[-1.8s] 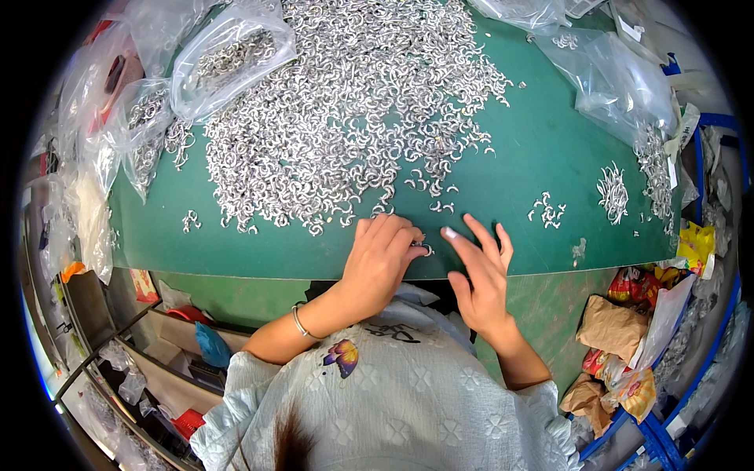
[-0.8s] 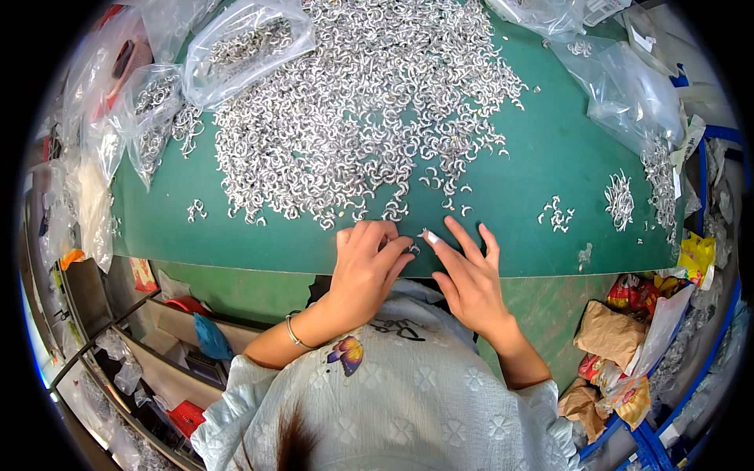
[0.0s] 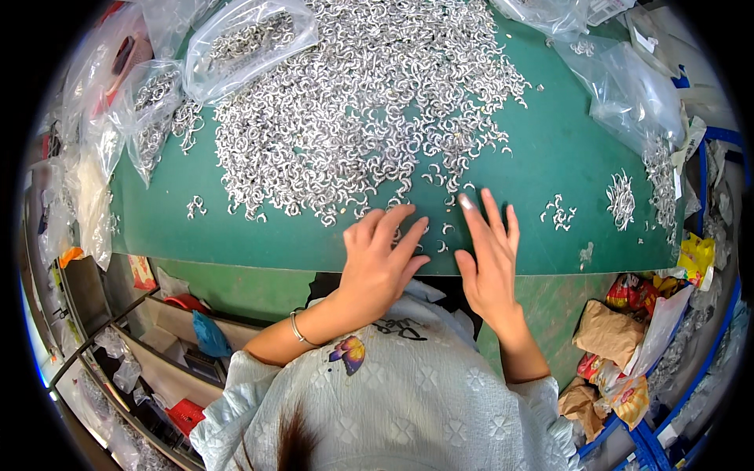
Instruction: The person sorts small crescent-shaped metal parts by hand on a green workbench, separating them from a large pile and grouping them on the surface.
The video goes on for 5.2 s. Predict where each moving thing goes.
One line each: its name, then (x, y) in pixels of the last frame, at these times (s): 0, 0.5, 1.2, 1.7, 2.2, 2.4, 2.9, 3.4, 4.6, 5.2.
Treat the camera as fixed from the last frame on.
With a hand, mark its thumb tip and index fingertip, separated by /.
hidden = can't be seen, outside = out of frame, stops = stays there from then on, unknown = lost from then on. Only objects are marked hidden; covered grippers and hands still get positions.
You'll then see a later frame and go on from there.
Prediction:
small batch of silver crescent-shaped metal parts: hidden hidden hidden (435, 242) (435, 242) (435, 242) (442, 243) (404, 217) (408, 212) (446, 235)
left hand: (417, 260)/(424, 228) (417, 253)/(432, 225) (422, 245)/(435, 219) (416, 243)/(427, 214) (404, 242)/(413, 214) (405, 243)/(417, 215) (425, 238)/(439, 211) (440, 273)/(462, 243) (449, 254)/(470, 227) (433, 221)/(444, 190)
right hand: (449, 252)/(462, 206) (450, 247)/(460, 202) (447, 251)/(456, 205) (464, 242)/(476, 200) (445, 209)/(458, 154) (465, 242)/(476, 188) (463, 251)/(480, 196) (471, 253)/(487, 203) (486, 232)/(502, 198) (464, 229)/(480, 181)

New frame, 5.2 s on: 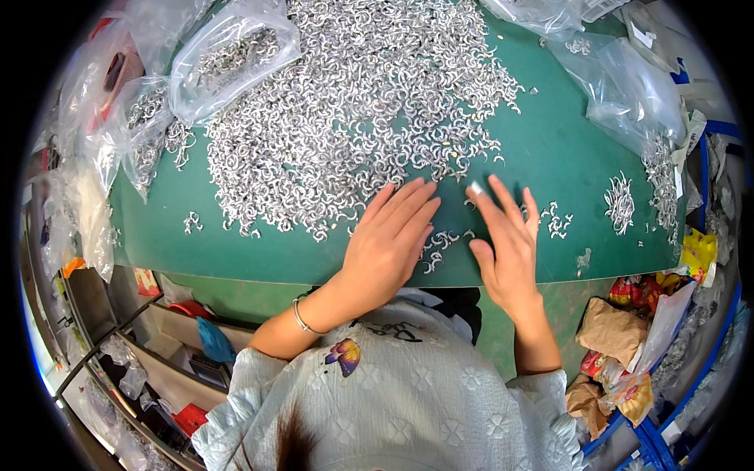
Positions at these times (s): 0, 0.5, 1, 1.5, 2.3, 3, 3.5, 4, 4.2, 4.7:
small batch of silver crescent-shaped metal parts: (438, 247) (440, 246) (441, 239) (434, 243) (439, 243) (426, 239) (419, 237) (416, 237) (409, 235) (414, 239)
left hand: (426, 232)/(436, 201) (427, 245)/(440, 221) (417, 255)/(434, 234) (405, 242)/(420, 223) (406, 243)/(425, 224) (384, 244)/(392, 216) (375, 263)/(386, 242) stops
right hand: (458, 240)/(473, 191) (459, 247)/(471, 203) (456, 269)/(471, 213) (447, 276)/(458, 219) (456, 257)/(470, 202) (452, 285)/(472, 232) (432, 289)/(451, 230) (417, 298)/(434, 233) (396, 299)/(409, 225) (416, 278)/(434, 215)

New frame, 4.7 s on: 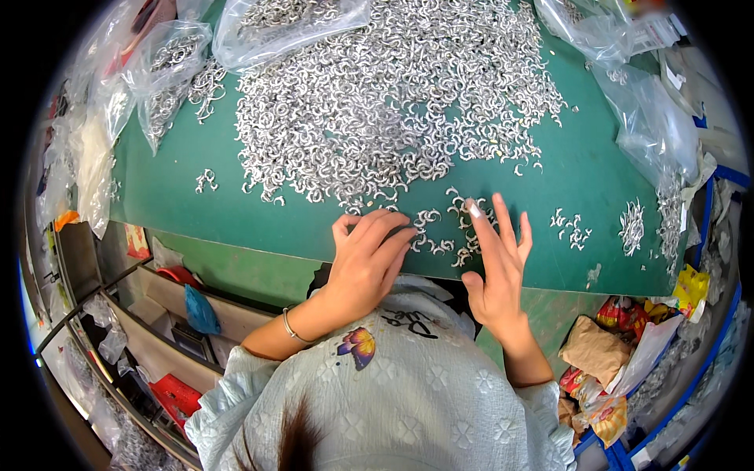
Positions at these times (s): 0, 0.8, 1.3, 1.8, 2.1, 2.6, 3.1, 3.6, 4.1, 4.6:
small batch of silver crescent-shaped metal parts: (445, 230) (443, 235) (427, 215) (427, 215) (455, 210) (470, 237) (450, 236) stops
left hand: (400, 248)/(414, 231) (409, 244)/(415, 231) (503, 225)/(514, 216) (493, 244)/(516, 226) (474, 262)/(500, 240) (442, 244)/(465, 220) (415, 301)/(428, 294) (421, 233)/(457, 257) (396, 294)/(412, 289) (407, 172)/(428, 131)
right hand: (444, 268)/(469, 209) (450, 280)/(461, 223) (552, 258)/(563, 221) (517, 246)/(536, 214) (533, 253)/(559, 225) (474, 268)/(499, 224) (458, 274)/(489, 218) (463, 271)/(479, 217) (451, 277)/(482, 216) (439, 272)/(473, 209)

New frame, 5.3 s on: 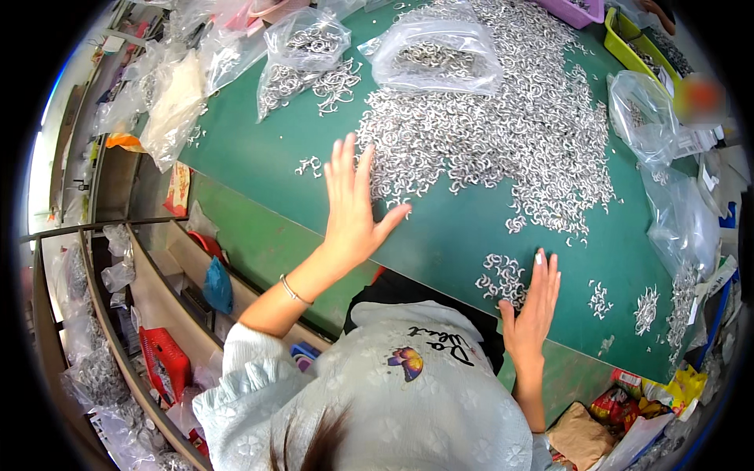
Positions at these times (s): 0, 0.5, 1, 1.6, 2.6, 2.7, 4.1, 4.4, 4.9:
small batch of silver crescent-shaped metal parts: (503, 280) (502, 278) (501, 276) (475, 274) (324, 167) (325, 167) (299, 160) stops
left hand: (411, 205)/(381, 147) (446, 175)/(412, 114) (418, 164)/(406, 127) (419, 204)/(422, 192) (295, 196)/(287, 180) (296, 193)/(289, 177) (332, 191)/(325, 176) (322, 185)/(314, 171) (322, 174)/(322, 159)
right hand: (495, 297)/(540, 256) (491, 289)/(534, 251) (485, 287)/(525, 250) (461, 282)/(480, 240) (335, 194)/(335, 143) (338, 200)/(340, 149) (435, 201)/(434, 165) (452, 220)/(452, 192) (451, 223)/(451, 193)

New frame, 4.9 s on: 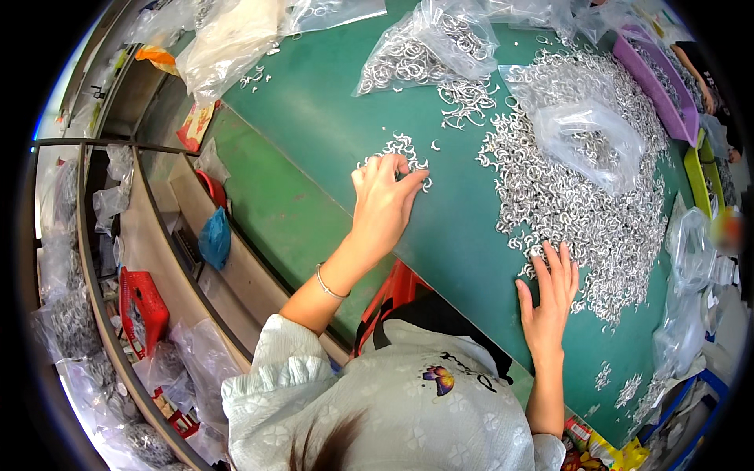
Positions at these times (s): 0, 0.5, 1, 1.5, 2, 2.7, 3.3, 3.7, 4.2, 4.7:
left hand: (414, 187)/(423, 172) (400, 165)/(400, 160) (499, 280)/(509, 274) (547, 330)/(562, 317) (567, 287)/(594, 273) (512, 293)/(534, 289) (516, 335)/(543, 328) (522, 335)/(547, 326) (534, 332)/(557, 322) (544, 337)/(567, 329)
right hand: (523, 284)/(536, 259) (519, 289)/(540, 260) (551, 313)/(568, 290) (566, 345)/(574, 343) (590, 327)/(612, 315) (557, 340)/(586, 322) (531, 368)/(557, 347) (539, 367)/(563, 346) (525, 373)/(561, 346) (548, 374)/(583, 357)

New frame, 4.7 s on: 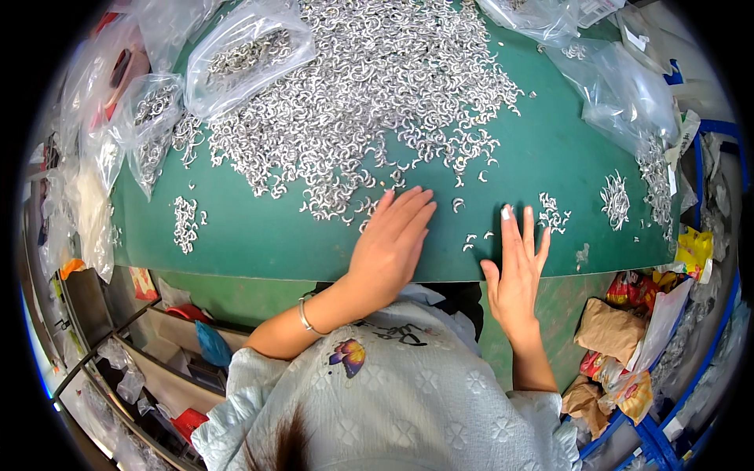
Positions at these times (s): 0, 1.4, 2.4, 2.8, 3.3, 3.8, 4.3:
left hand: (417, 233)/(434, 206) (421, 237)/(435, 210) (431, 236)/(450, 210) (418, 236)/(438, 206) (426, 237)/(447, 208) (418, 240)/(437, 214) (421, 245)/(440, 222)
right hand: (474, 261)/(499, 215) (440, 228)/(465, 171) (483, 251)/(523, 206) (447, 213)/(472, 161) (459, 262)/(485, 203) (444, 284)/(466, 224) (463, 264)/(492, 210)

